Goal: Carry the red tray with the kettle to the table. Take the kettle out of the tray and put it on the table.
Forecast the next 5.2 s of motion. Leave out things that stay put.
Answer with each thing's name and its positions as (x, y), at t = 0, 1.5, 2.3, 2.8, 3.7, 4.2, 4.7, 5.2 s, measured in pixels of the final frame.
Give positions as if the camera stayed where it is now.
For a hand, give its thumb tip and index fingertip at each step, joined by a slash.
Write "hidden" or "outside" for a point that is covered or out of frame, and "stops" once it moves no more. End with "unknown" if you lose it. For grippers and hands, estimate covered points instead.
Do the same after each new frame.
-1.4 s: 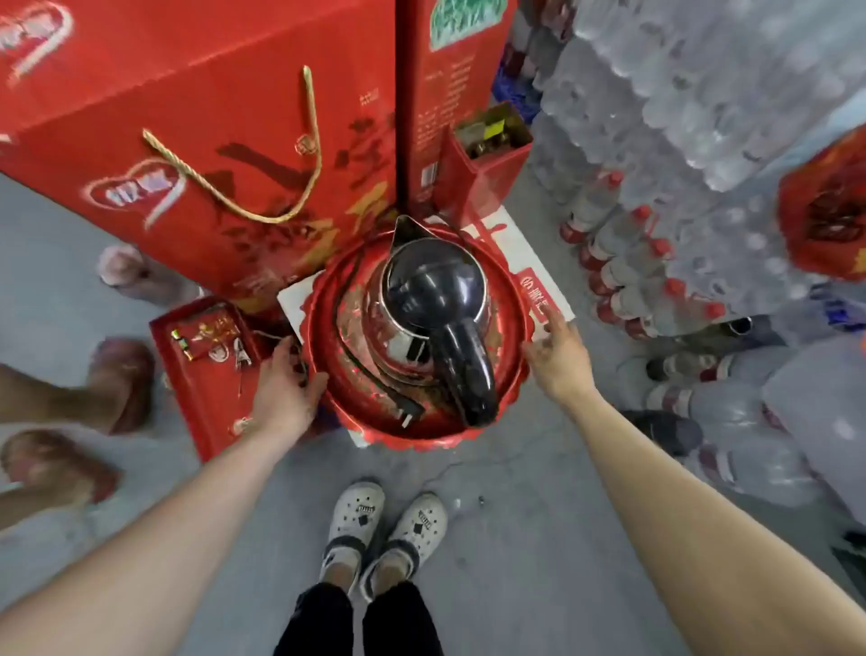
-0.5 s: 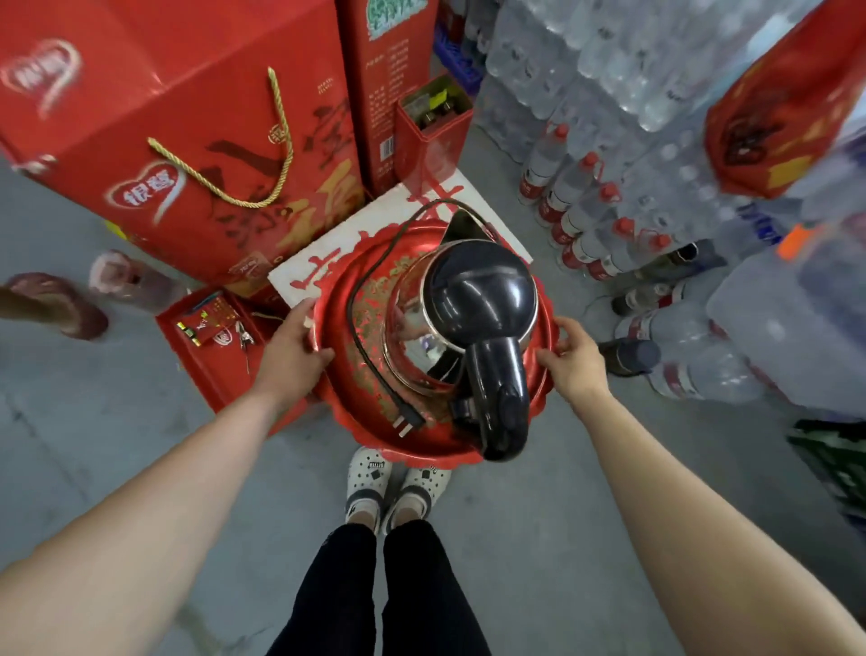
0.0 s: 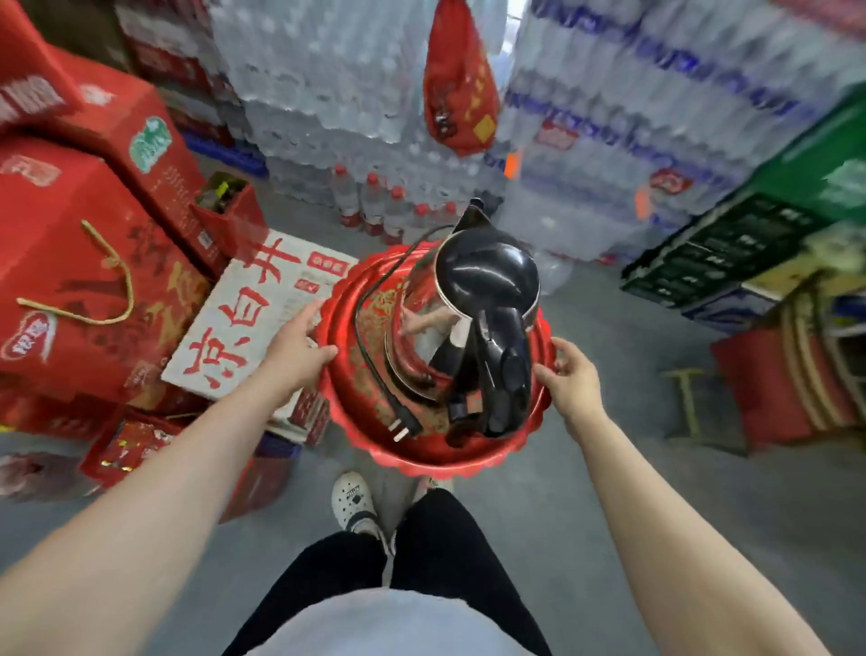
red round tray with kettle base: (433, 363) outside outside outside outside outside outside outside
steel kettle with black handle: (467, 314) outside outside outside outside outside outside outside
left hand: (334, 352)/(324, 301) outside outside outside outside outside outside outside
right hand: (535, 372)/(545, 344) outside outside outside outside outside outside outside

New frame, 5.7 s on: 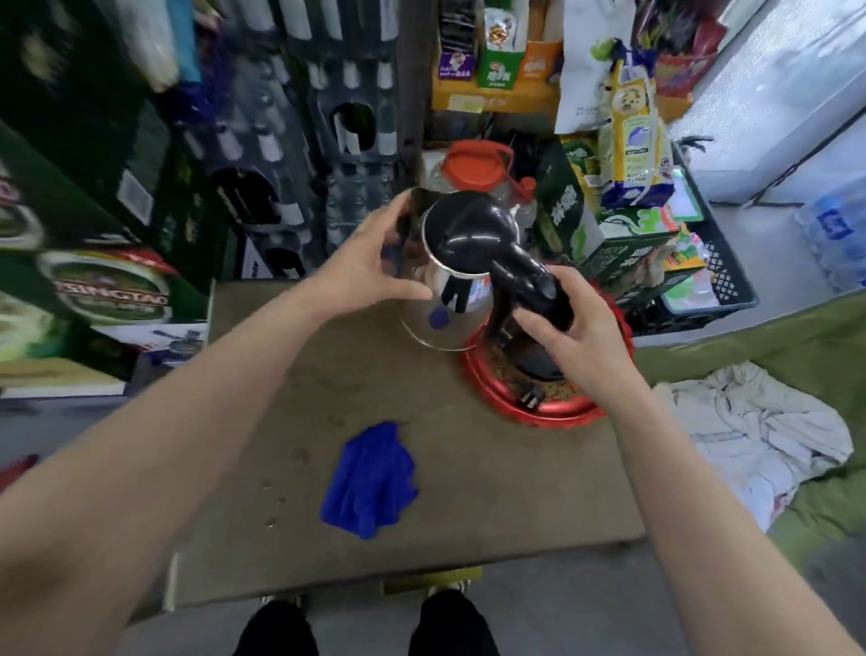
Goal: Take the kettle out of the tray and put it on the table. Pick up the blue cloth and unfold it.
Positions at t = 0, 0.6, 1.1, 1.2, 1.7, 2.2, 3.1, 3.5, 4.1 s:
steel kettle with black handle: (460, 268) (270, 297) (272, 323) stops
blue cloth: (369, 479) (369, 479) (369, 479) (371, 476) (327, 429) (279, 392) (256, 339) (277, 349) (211, 331)
left hand: (433, 295)/(411, 194) (287, 331)/(254, 257) (277, 349)/(243, 286) (275, 376)/(253, 322) (306, 419)/(314, 425) (274, 374)/(274, 366) (196, 227)/(218, 239) (187, 202)/(207, 216) (250, 266)/(263, 242)
right hand: (518, 315)/(526, 280) (362, 326)/(367, 286) (405, 471)/(425, 449) (398, 478)/(404, 464) (346, 413)/(351, 384) (332, 393)/(323, 361) (374, 311)/(360, 345) (397, 234)/(435, 308) (329, 291)/(316, 232)

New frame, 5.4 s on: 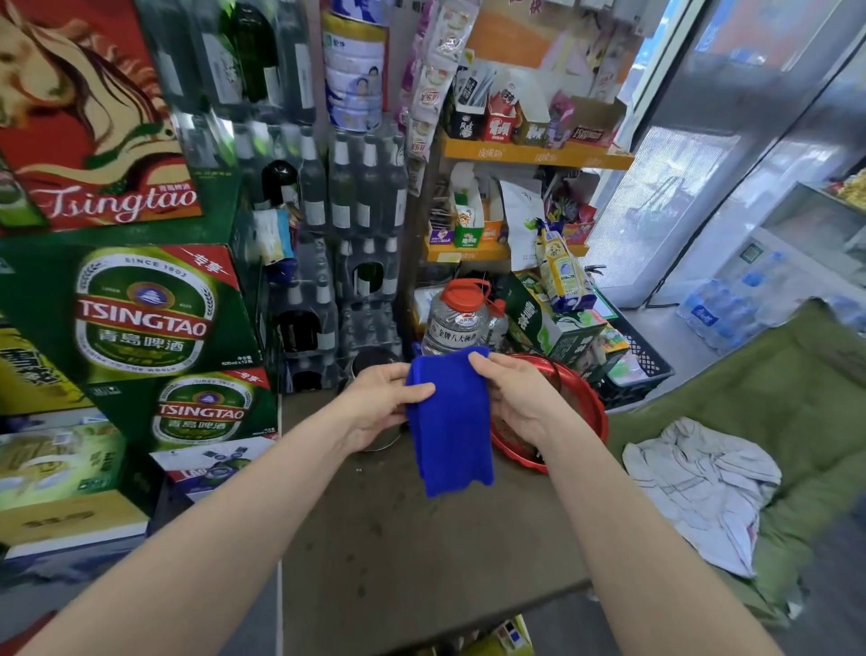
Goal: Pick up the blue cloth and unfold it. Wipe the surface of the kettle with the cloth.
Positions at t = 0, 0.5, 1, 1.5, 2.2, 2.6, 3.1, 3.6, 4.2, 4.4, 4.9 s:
steel kettle with black handle: (374, 392) (374, 392) (374, 392) (374, 392) (393, 324) (450, 285) (487, 309) (458, 316) (464, 315) (466, 306) (467, 300)
blue cloth: (451, 419) (440, 366) (428, 373) (406, 442) (345, 404) (424, 316) (455, 272) (437, 263) (438, 267) (439, 299) (443, 305)
left hand: (436, 391)/(436, 376) (415, 337)/(433, 330) (426, 353)/(427, 329) (420, 418)/(418, 430) (344, 395)/(341, 380) (428, 337)/(412, 284) (460, 284)/(427, 227) (443, 264)/(416, 211) (443, 282)/(414, 224) (452, 330)/(435, 266) (458, 337)/(454, 274)
right hand: (466, 363)/(454, 358) (488, 354)/(454, 352) (457, 356)/(437, 368) (439, 428)/(422, 416) (404, 380)/(409, 372) (457, 292)/(461, 290) (495, 237)/(498, 245) (469, 227)/(478, 221) (466, 237)/(479, 220) (469, 243)/(483, 225) (516, 234)/(528, 228)

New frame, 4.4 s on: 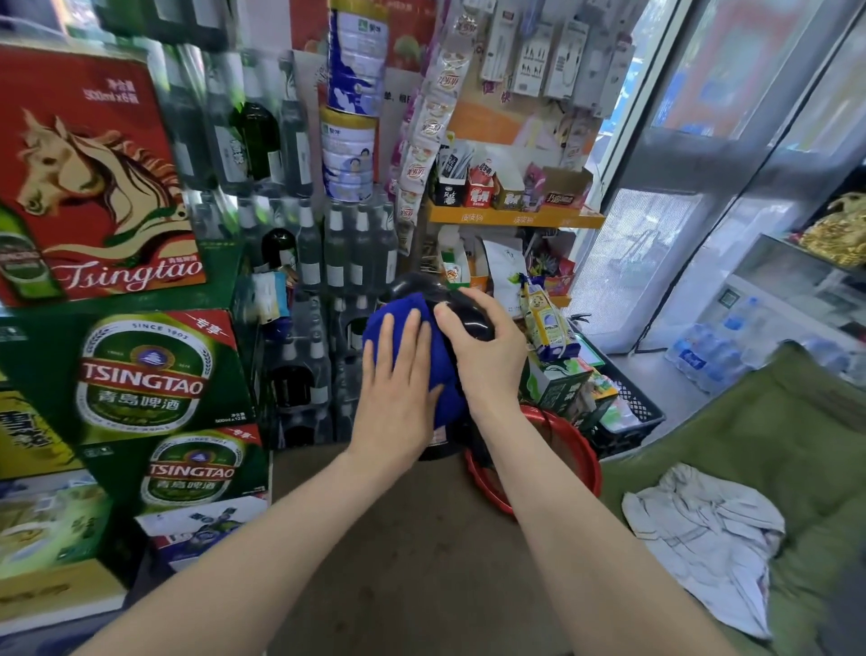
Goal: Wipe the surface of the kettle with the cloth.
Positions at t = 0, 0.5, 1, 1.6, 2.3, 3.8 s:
steel kettle with black handle: (430, 368) (434, 359) (443, 367) (435, 383) (464, 352) (473, 368)
blue cloth: (422, 354) (426, 360) (448, 361) (449, 331) (434, 377) (433, 368)
left hand: (435, 384)/(417, 325) (441, 389)/(436, 331) (463, 387)/(459, 333) (448, 302)/(432, 284) (446, 378)/(421, 338) (427, 326)/(416, 309)
right hand: (445, 306)/(458, 289) (489, 296)/(500, 289) (514, 307)/(511, 319) (500, 307)/(498, 317) (526, 298)/(525, 310) (527, 302)/(527, 306)

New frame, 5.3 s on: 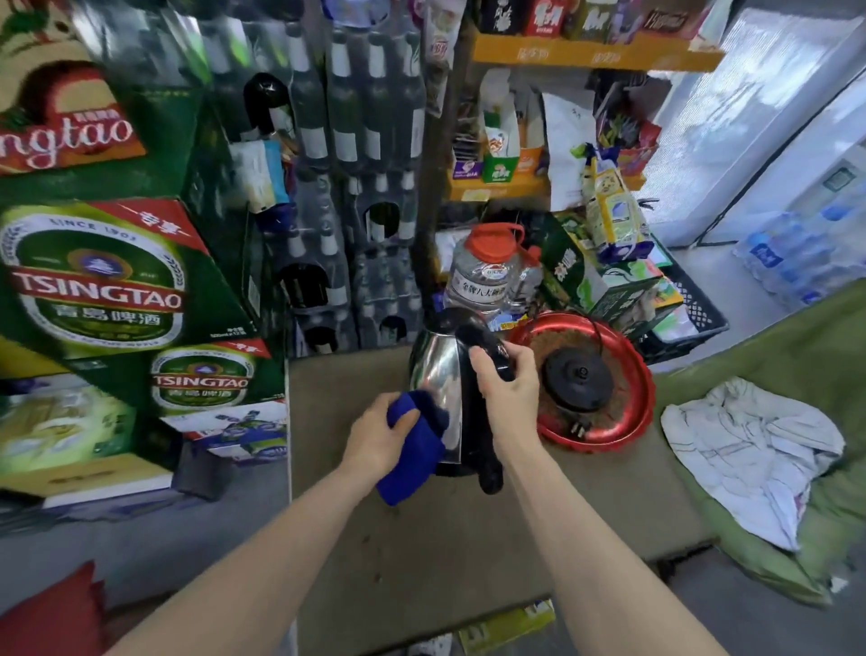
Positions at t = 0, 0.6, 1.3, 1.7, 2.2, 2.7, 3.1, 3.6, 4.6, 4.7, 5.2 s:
steel kettle with black handle: (452, 385) (443, 383) (454, 399) (450, 403) (480, 352) (502, 320) (501, 301) (487, 291) (502, 321) (498, 322) (510, 343)
blue cloth: (411, 446) (406, 445) (561, 463) (571, 423) (508, 303) (525, 244) (522, 235) (505, 207) (485, 253) (538, 247) (537, 268)
left hand: (412, 407)/(400, 394) (409, 409)/(402, 398) (476, 425)/(435, 416) (437, 389)/(411, 372) (444, 274)/(433, 252) (436, 192)/(442, 193) (425, 164)/(432, 169) (396, 154)/(405, 162) (400, 192)/(411, 202) (402, 196)/(418, 192) (450, 233)/(456, 212)
right hand: (472, 350)/(488, 349) (448, 428)/(467, 402) (574, 431)/(572, 433) (599, 398)/(592, 391) (520, 273)/(522, 232) (507, 231)/(512, 170) (491, 244)/(500, 168) (437, 278)/(438, 191) (471, 245)/(481, 179) (575, 189)/(545, 196) (585, 218)/(568, 192)

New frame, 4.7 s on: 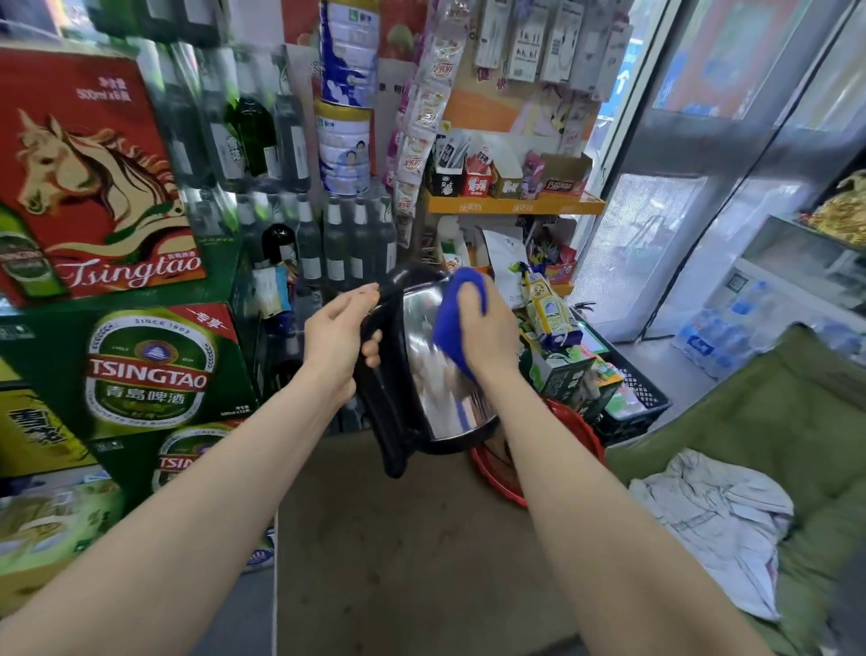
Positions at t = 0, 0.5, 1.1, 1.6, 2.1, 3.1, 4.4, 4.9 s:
steel kettle with black handle: (436, 363) (445, 376) (444, 373) (431, 363) (420, 424) (427, 448) (410, 498) (385, 501)
blue cloth: (457, 319) (460, 332) (450, 338) (444, 397) (436, 484) (445, 486) (460, 519) (421, 539)
left hand: (376, 291)/(385, 290) (404, 311)/(408, 301) (414, 310)/(413, 300) (401, 331)/(393, 316) (413, 429)/(402, 409) (440, 462)/(413, 414) (370, 492)/(406, 448) (407, 498)/(385, 451)
right hand: (472, 286)/(459, 291) (480, 301)/(473, 289) (470, 306)/(469, 294) (456, 373)/(472, 348) (451, 457)/(450, 453) (460, 458)/(453, 449) (458, 486)/(447, 493) (429, 503)/(420, 501)

